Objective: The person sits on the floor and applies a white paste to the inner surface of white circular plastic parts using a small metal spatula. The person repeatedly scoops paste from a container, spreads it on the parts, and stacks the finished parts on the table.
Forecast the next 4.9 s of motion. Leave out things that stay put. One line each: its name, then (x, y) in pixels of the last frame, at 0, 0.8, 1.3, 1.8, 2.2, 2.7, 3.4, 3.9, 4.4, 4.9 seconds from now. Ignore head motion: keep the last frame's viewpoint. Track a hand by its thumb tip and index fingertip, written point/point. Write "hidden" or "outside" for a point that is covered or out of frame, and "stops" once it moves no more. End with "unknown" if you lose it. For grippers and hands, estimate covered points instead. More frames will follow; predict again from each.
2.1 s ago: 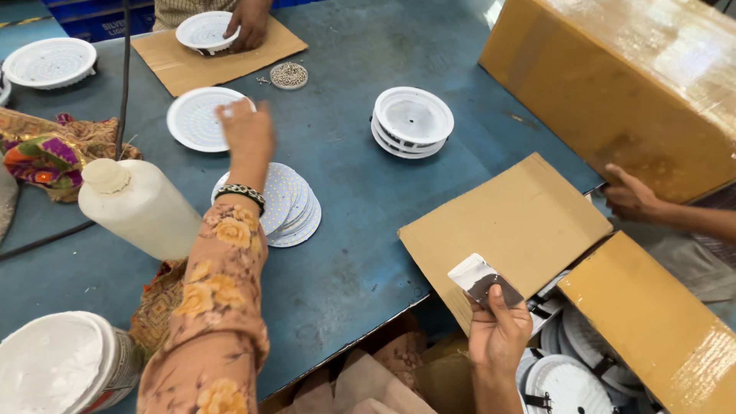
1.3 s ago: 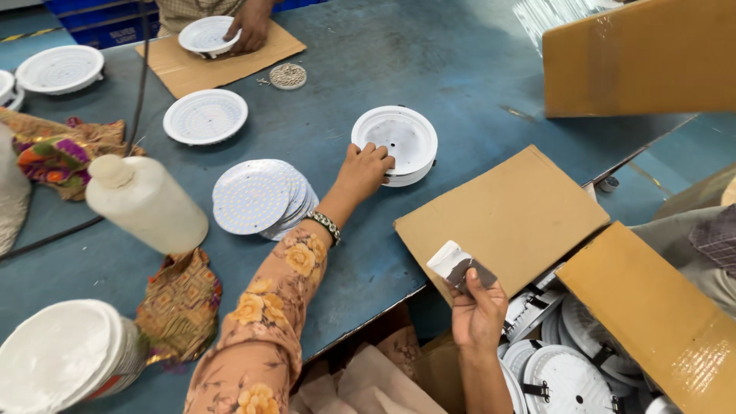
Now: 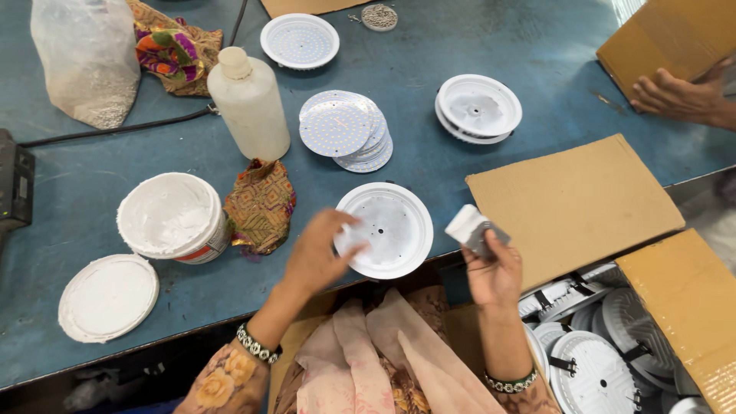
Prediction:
small metal spatula: (476, 231) (375, 207) (365, 236) (385, 217) (393, 261) (389, 234) (197, 191) (179, 218) (170, 218) (339, 153)
white round plastic housing: (383, 230) (382, 233) (384, 235) (380, 233) (382, 235) (380, 233) (362, 240) stops
left hand: (364, 252)/(356, 230) (349, 219)/(349, 205) (347, 218)/(347, 205) (346, 218)/(347, 205) (347, 220)/(347, 206) (346, 219)/(346, 205) (305, 262)/(286, 240) (215, 250)/(186, 249) (230, 254)/(194, 248) (298, 244)/(299, 231)
right hand: (493, 233)/(489, 224) (393, 218)/(376, 204) (392, 250)/(372, 233) (412, 226)/(389, 217) (420, 270)/(399, 255) (417, 243)/(395, 233) (229, 192)/(205, 182) (182, 217)/(177, 213) (174, 213)/(165, 211) (350, 149)/(344, 144)

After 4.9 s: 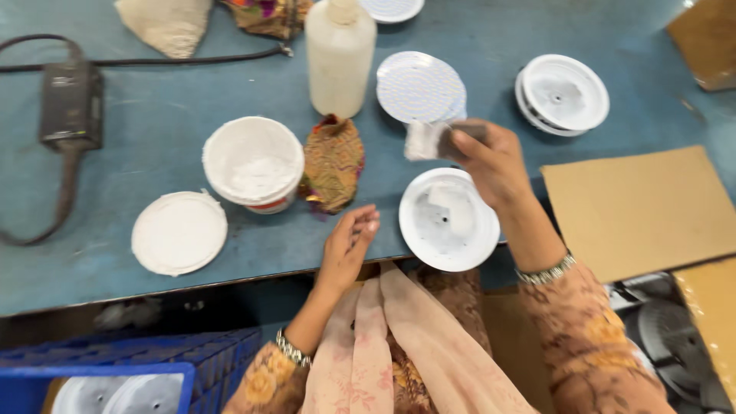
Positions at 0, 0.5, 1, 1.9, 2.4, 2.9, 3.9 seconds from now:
small metal spatula: (443, 140) (476, 225) (469, 222) (465, 208) (465, 209) (453, 207) (430, 222)
white round plastic housing: (449, 219) (461, 230) (457, 223) (453, 220) (451, 215) stops
left hand: (374, 224)/(373, 210) (425, 209)/(420, 200) (421, 205)/(415, 195) (418, 200)/(411, 194) (416, 197)/(410, 188) (416, 194)/(410, 187) (409, 189)/(407, 183)
right hand: (458, 139)/(448, 132) (497, 240)/(483, 225) (492, 240)/(477, 223) (485, 226)/(474, 210) (482, 226)/(470, 210) (468, 221)/(452, 204) (451, 234)/(431, 219)

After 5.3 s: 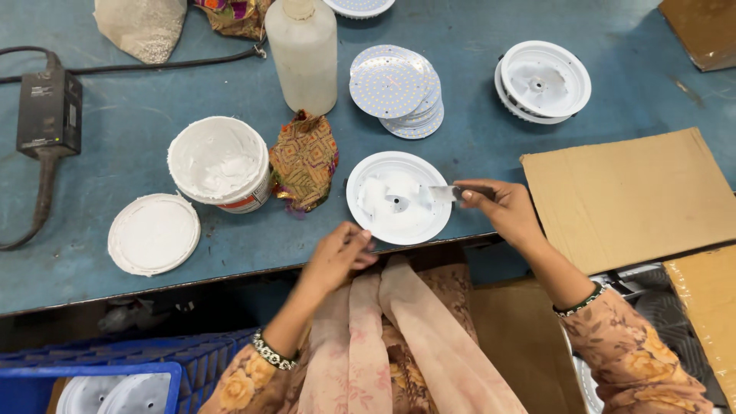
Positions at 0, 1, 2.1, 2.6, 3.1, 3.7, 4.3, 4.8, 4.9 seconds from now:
small metal spatula: (451, 193) (420, 187) (441, 195) (455, 190) (453, 196) (373, 109) (290, 139) (231, 160) (223, 149)
round LED board: (389, 82) (389, 82) (389, 82) (389, 82) (384, 78) (237, 293) (241, 242) (238, 237) (238, 236)
left hand: (362, 228)/(359, 227) (367, 171)/(366, 166) (367, 170)/(364, 167) (413, 125)/(386, 79) (419, 113)/(398, 54) (184, 286)/(257, 237) (192, 245)/(252, 203) stops
right hand: (465, 193)/(458, 182) (430, 211)/(416, 196) (459, 210)/(443, 195) (465, 189)/(460, 180) (466, 195)/(460, 190) (394, 117)/(387, 105) (236, 160)/(225, 176) (236, 154)/(231, 170) (229, 146)/(222, 160)

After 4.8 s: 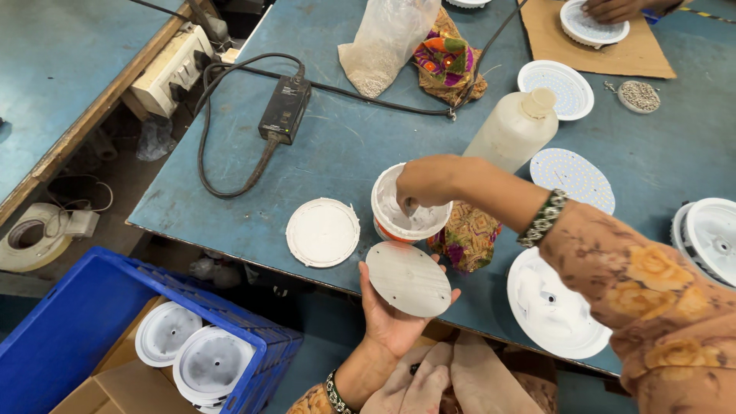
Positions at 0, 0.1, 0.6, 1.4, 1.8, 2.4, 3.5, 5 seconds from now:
small metal spatula: (411, 207) (414, 198) (424, 203) (469, 232) (531, 294) (523, 301) (490, 331) (507, 322)
round LED board: (408, 279) (409, 279) (417, 280) (451, 294) (522, 326) (533, 332) (500, 311) (506, 298)
left hand: (357, 263)/(410, 244) (358, 262)/(410, 245) (363, 263)/(412, 245) (388, 270)/(448, 253) (479, 355)/(485, 251) (508, 386)/(485, 254) (444, 298)/(479, 262) (456, 295)/(484, 244)
right hand: (418, 205)/(405, 213) (422, 198)/(407, 205) (430, 205)/(416, 201) (489, 232)/(475, 218) (550, 308)/(542, 287) (537, 317)/(528, 293) (517, 375)/(508, 348) (533, 350)/(528, 324)

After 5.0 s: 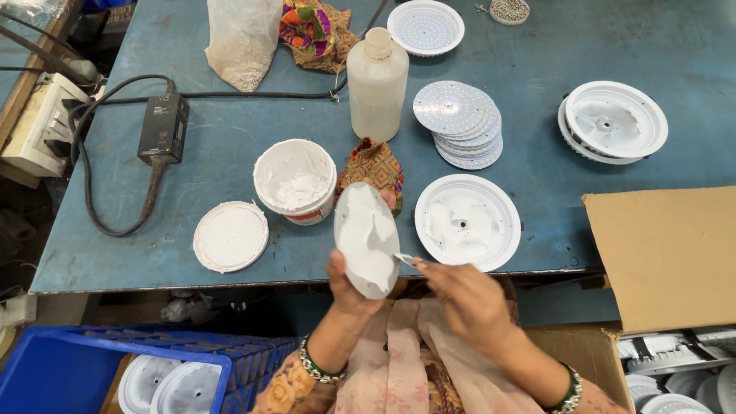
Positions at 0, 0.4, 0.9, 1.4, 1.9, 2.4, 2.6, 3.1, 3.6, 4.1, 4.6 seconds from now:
small metal spatula: (408, 260) (421, 229) (432, 231) (445, 246) (426, 257) (418, 231) (412, 249) (418, 268) hidden hidden hidden
round LED board: (367, 240) (400, 253) (401, 253) (395, 249) (397, 235) (400, 240) (397, 239) (398, 241) (402, 215) (441, 210) (462, 211)
left hand: (337, 254)/(375, 195) (360, 245)/(413, 198) (369, 244)/(413, 199) (364, 240)/(403, 197) (378, 236)/(391, 184) (380, 244)/(394, 190) (372, 239)/(392, 186) (372, 235)/(400, 206) (384, 207)/(374, 188) (455, 210)/(429, 182) (460, 195)/(457, 174)
right hand: (441, 277)/(423, 255) (461, 255)/(439, 239) (466, 252)/(453, 234) (468, 266)/(450, 247) (446, 272)/(434, 256) (451, 246)/(437, 231) (441, 264)/(424, 249) (428, 270)/(413, 258) (376, 259)/(362, 252) (363, 260)/(349, 255) (364, 259)/(350, 253)

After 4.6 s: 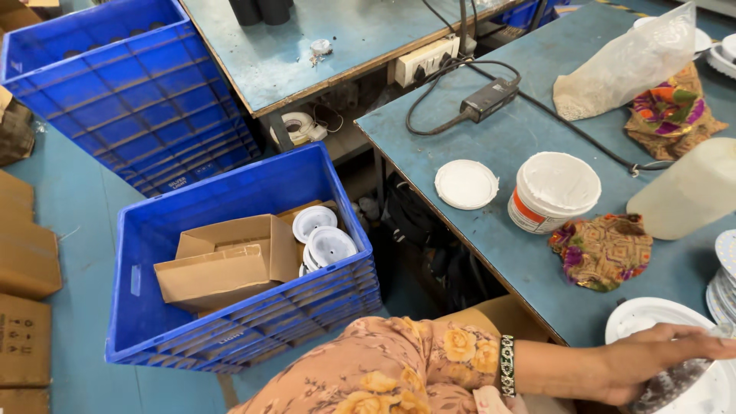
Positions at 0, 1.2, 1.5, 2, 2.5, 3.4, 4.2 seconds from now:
small metal spatula: hidden outside outside outside hidden outside (695, 366)
white round plastic housing: (667, 339) (667, 339) (700, 403) outside outside stops
round LED board: (681, 374) (673, 386) (691, 402) outside outside stops
white round plastic housing: outside outside outside outside outside (709, 407) (687, 400)
left hand: (714, 350)/(710, 343) outside outside outside outside (628, 409)/(649, 413) (663, 345)/(666, 340)
right hand: (552, 301)/(546, 287) outside outside outside unknown

